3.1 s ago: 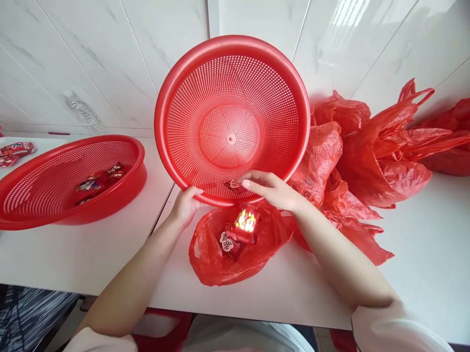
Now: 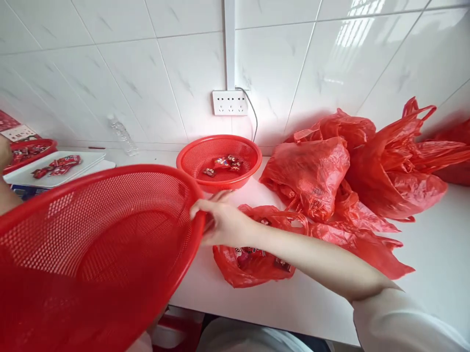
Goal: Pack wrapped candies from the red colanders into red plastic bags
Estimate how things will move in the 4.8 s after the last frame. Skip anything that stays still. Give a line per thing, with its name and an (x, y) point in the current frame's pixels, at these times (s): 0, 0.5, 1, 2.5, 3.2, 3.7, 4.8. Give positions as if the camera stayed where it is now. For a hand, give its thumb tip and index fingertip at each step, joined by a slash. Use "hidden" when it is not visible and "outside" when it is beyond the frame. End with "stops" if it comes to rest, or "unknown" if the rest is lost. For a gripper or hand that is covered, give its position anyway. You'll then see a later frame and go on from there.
red plastic colander with white sticker: (95, 259) (105, 213) (131, 174) stops
red plastic bag: (253, 254) (253, 254) (253, 254) (290, 197) (289, 202) (285, 206) (276, 226)
right hand: (194, 242)/(193, 221) (162, 219)/(161, 201) (235, 210)/(222, 198) (292, 186)/(277, 179) (299, 177)/(289, 178) (286, 175)/(276, 173) (269, 219)/(263, 206)

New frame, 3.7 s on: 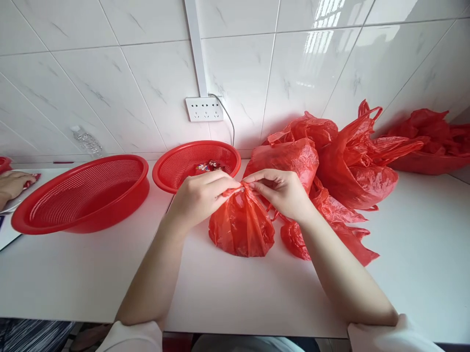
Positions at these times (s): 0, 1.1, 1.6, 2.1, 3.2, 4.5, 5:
red plastic bag: (242, 222) (246, 237) (343, 238) outside outside hidden hidden
red plastic bag: (330, 242) (330, 242) (330, 242) (330, 242) (222, 216) (236, 237) (241, 235)
left hand: (231, 188)/(235, 192) (203, 203)/(204, 214) (211, 217)/(209, 221) (211, 218)/(208, 222) (225, 229)/(225, 222) (192, 215)/(189, 206) (236, 238)/(240, 239)
right hand: (253, 185)/(244, 183) (247, 227)/(241, 215) unknown

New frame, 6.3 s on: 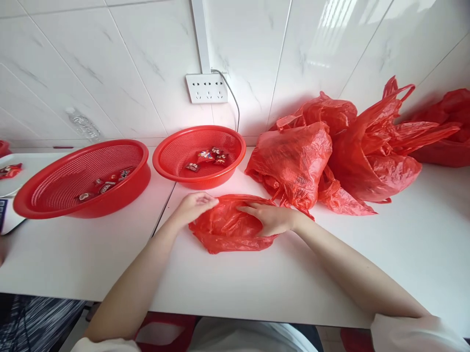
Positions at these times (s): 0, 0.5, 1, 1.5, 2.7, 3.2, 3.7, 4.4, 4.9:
red plastic colander: (199, 155) (199, 151) (210, 139) (209, 136) (221, 131) (223, 132) (224, 132) (221, 133) (218, 132)
large red candy packet with white cartoon print: (205, 154) (202, 144) (223, 172) (221, 174) (225, 181) (226, 183) (222, 182) (224, 180) (240, 163)
dark brown wrapped candy: hidden hidden hidden (240, 175) (234, 219) stops
small red wrapped candy: hidden hidden hidden hidden (251, 179) (245, 222) stops
dark wrapped candy with white label: hidden hidden hidden hidden (241, 179) (241, 181) (247, 173) (224, 215) (224, 215)
dark square candy with white label: (192, 167) (187, 157) (212, 182) (210, 181) hidden hidden hidden hidden (216, 184)
left hand: (213, 201)/(214, 201) (198, 187)/(201, 183) (201, 194)/(206, 191) (203, 195)/(207, 192) (206, 198)/(208, 198) (206, 198)/(210, 196) (204, 197)/(208, 195) (210, 198)/(217, 193) (207, 196)/(212, 195)
right hand: (257, 235)/(238, 205) (239, 185)/(229, 181) (244, 173)/(238, 164) (242, 183)/(240, 185) (252, 176)/(244, 174) (244, 180)/(237, 175) (248, 176)/(243, 174) (224, 187)/(232, 174) (239, 161)/(240, 158)

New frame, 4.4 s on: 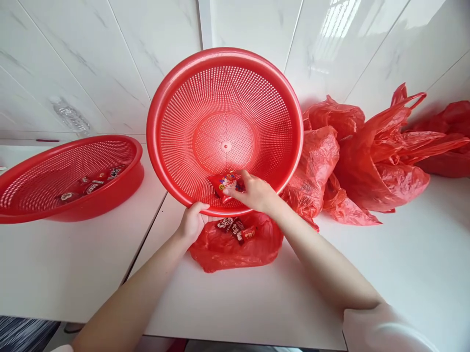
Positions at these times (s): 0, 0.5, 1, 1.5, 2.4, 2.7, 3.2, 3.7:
red plastic colander: (225, 133) (221, 131) (214, 132) (218, 132) (211, 120) (219, 122) (217, 127) (192, 131)
large red candy packet with white cartoon print: (226, 185) (247, 168) (243, 175) (227, 236) stops
dark red wrapped candy: hidden (229, 186) (229, 186) (230, 185) (256, 234) stops
dark square candy with white label: hidden (217, 188) (214, 186) (214, 187) (217, 186) (224, 189) (234, 197) (215, 239)
left hand: (209, 204)/(217, 199) (206, 201)/(212, 200) (202, 199)/(211, 195) (204, 201)/(211, 201) (200, 199)/(208, 195) (206, 201)/(212, 192) (202, 199)/(210, 196) (190, 194)/(195, 189)
right hand: (226, 192)/(234, 178) (244, 164)/(243, 161) (242, 163)/(236, 168) (226, 219)/(220, 217) (235, 183)/(233, 185) (231, 195)/(220, 187) (234, 195)/(231, 200) (240, 196)/(223, 180)

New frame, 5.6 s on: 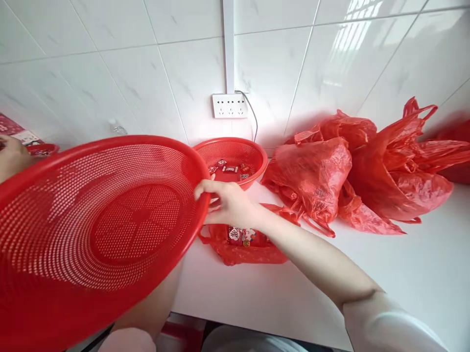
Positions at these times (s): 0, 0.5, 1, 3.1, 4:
red plastic colander: (99, 235) (111, 209) (119, 187) stops
red plastic bag: (248, 241) (248, 241) (247, 240) (260, 210) (257, 209)
right hand: (197, 222)/(197, 207) (157, 219)/(160, 202) (204, 230)/(194, 224) (295, 299)/(294, 308) (276, 164)/(266, 154)

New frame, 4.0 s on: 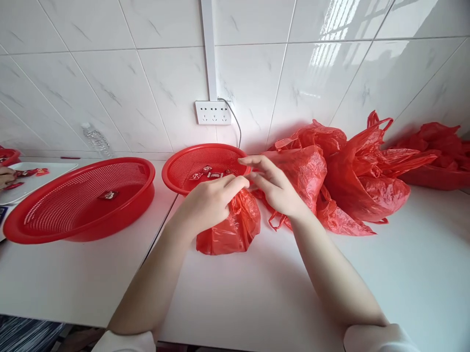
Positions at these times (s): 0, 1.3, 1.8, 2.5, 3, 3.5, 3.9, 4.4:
red plastic bag: (231, 224) (264, 226) (306, 263) outside stops
red plastic bag: (341, 218) (341, 218) (341, 218) (341, 218) (346, 216) (236, 215) (244, 207) (246, 220)
left hand: (231, 195)/(250, 191) (213, 203)/(219, 220) (215, 207)/(216, 218) (220, 212)/(220, 222) (222, 214)/(225, 224) (233, 231)/(233, 219) (218, 213)/(216, 212) (227, 226)/(233, 218)
right hand: (252, 174)/(243, 164) (296, 208)/(287, 194) (306, 248)/(294, 250) (379, 216)/(377, 216) (336, 192)/(332, 192) (254, 225)/(254, 219) (286, 219)/(292, 220) (257, 230)/(250, 198)

